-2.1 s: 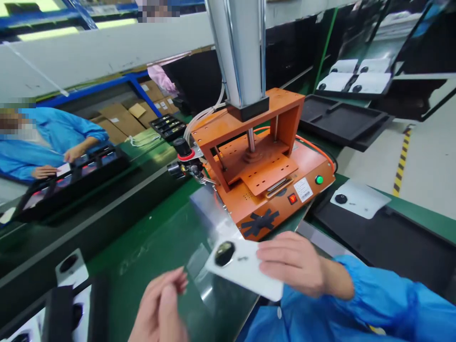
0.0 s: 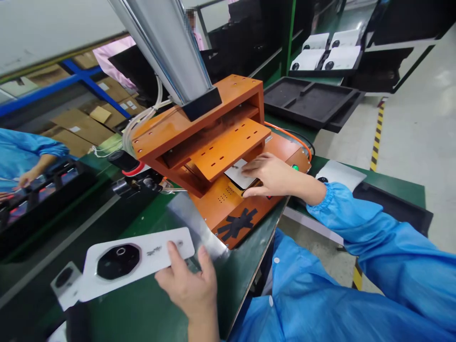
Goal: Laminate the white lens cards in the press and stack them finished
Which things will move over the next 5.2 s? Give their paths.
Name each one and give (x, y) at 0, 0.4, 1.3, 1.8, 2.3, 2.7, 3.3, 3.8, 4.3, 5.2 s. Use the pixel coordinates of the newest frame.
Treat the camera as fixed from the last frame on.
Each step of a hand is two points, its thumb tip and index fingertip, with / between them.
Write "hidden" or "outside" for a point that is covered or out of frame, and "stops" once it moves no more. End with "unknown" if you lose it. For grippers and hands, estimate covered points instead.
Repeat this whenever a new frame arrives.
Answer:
white card with black lens: (241, 174) (250, 181) stops
white card with black lens: (137, 260) (168, 235) (227, 282) (335, 188) (326, 181) stops
white card with black lens: (67, 283) (67, 283) (67, 283) (67, 283) (67, 283) (67, 283) (67, 283) (67, 283) (99, 299) (161, 328)
left hand: (204, 250)/(169, 244) (234, 227)/(188, 224) (246, 289)/(238, 270) (282, 298)/(288, 286) (225, 339)/(229, 318) (187, 287)/(179, 277) (193, 287)/(180, 273) (126, 261)/(124, 256) unknown
right hand: (244, 196)/(242, 178) (293, 171)/(295, 158) (299, 226)/(291, 204) (334, 191)/(335, 188) (324, 183)/(325, 172) (243, 286)/(240, 285) (185, 286)/(188, 283) (219, 283)/(217, 287) (220, 280)/(218, 285) (174, 276)/(176, 281)

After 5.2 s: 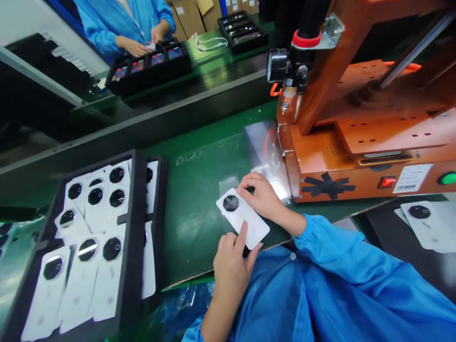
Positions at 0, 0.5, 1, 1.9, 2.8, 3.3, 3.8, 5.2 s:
white card with black lens: (242, 218) (239, 215) (240, 214) (241, 215) (336, 230) outside outside outside
right hand: (239, 189)/(240, 193) (232, 197)/(233, 203) (233, 193)/(235, 197) (236, 190)/(236, 194) (352, 260)/(322, 239) outside outside outside

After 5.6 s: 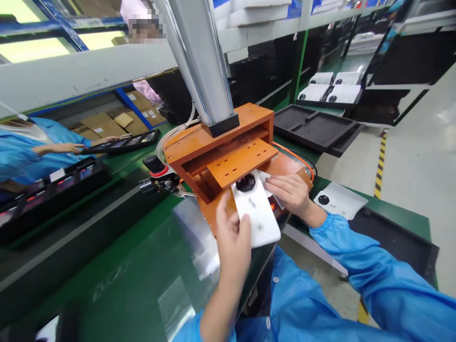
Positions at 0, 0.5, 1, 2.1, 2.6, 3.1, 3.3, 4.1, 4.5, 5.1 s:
white card with black lens: (255, 209) (167, 259) (150, 261) (283, 263) (334, 207) (334, 207) (333, 207) (331, 209) (333, 208) (291, 227)
white card with black lens: (265, 183) (244, 186) (244, 186) (253, 194) stops
left hand: (245, 215)/(230, 199) (183, 279)/(179, 264) (219, 248)/(175, 246) (281, 303)/(289, 282) (276, 312)/(282, 299) (275, 314)/(281, 301) (275, 316)/(281, 301) (276, 316)/(281, 300) (262, 332)/(267, 314) outside/(201, 335)
right hand: (274, 190)/(263, 186) (252, 187)/(245, 188) (252, 211)/(247, 191) (294, 281)/(284, 264) (334, 206)/(335, 204) (330, 213)/(335, 199) (331, 214)/(333, 199) (323, 212)/(318, 197) (319, 209)/(316, 197) (208, 303)/(202, 305)

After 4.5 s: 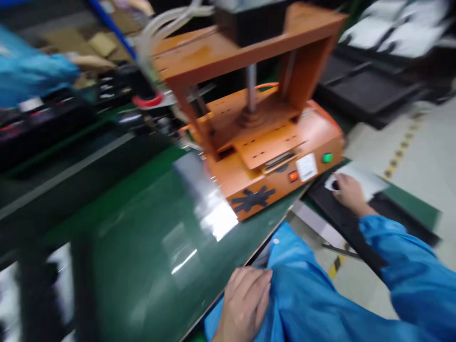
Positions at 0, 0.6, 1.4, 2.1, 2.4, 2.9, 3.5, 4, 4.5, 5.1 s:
white card with black lens: (348, 190) (319, 199) stops
white card with black lens: hidden outside outside outside outside outside outside (195, 266) (197, 260) (198, 260)
left hand: (261, 289)/(270, 278) (210, 301)/(202, 282) (181, 245)/(171, 234) outside outside outside outside (213, 300)/(198, 279) (218, 287)/(198, 273) (218, 287)/(199, 272)
right hand: (330, 189)/(331, 176) (211, 261)/(205, 262) (173, 242)/(177, 242) (204, 249)/(201, 251) (204, 250)/(200, 253) (206, 254)/(202, 257) (195, 245)/(197, 249) (180, 234)/(182, 238) (179, 249)/(182, 252) (182, 241)/(185, 244)

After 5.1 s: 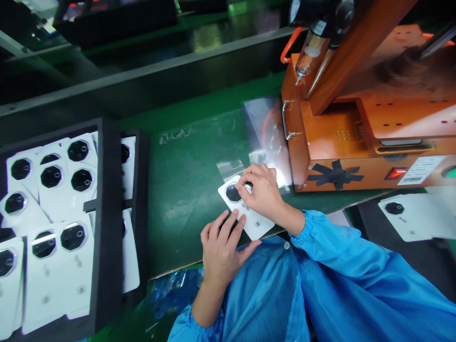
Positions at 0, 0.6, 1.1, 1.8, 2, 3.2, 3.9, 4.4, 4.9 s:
white card with black lens: (400, 143) (400, 143) (400, 143) (430, 114) (403, 120) (262, 149) (375, 206) (413, 225) (417, 222)
white card with black lens: (246, 207) (247, 207) (250, 211) outside outside (404, 143) stops
left hand: (255, 238)/(246, 218) (255, 238)/(246, 218) (255, 245)/(250, 223) outside unknown
right hand: (240, 184)/(240, 188) (239, 183)/(241, 186) (267, 242)/(254, 235) outside outside outside (408, 283)/(381, 232) (412, 226)/(411, 225) unknown

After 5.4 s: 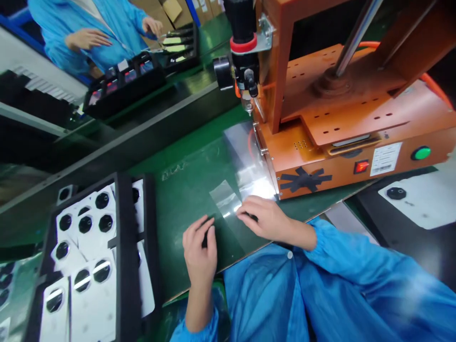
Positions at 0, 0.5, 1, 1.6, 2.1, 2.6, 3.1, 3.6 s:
left hand: (213, 234)/(215, 224) (219, 219)/(221, 212) (231, 224)/(230, 219) (220, 224)/(223, 215) (204, 215)/(207, 209) (220, 197)/(216, 187) (215, 196)/(217, 194) (229, 204)/(217, 183)
right hand: (243, 217)/(239, 218) (244, 202)/(241, 204) (234, 224)/(228, 218) (238, 222)/(237, 223) (231, 192)/(230, 194) (230, 188)/(227, 189) (218, 196)/(218, 196) (244, 211)/(240, 211)

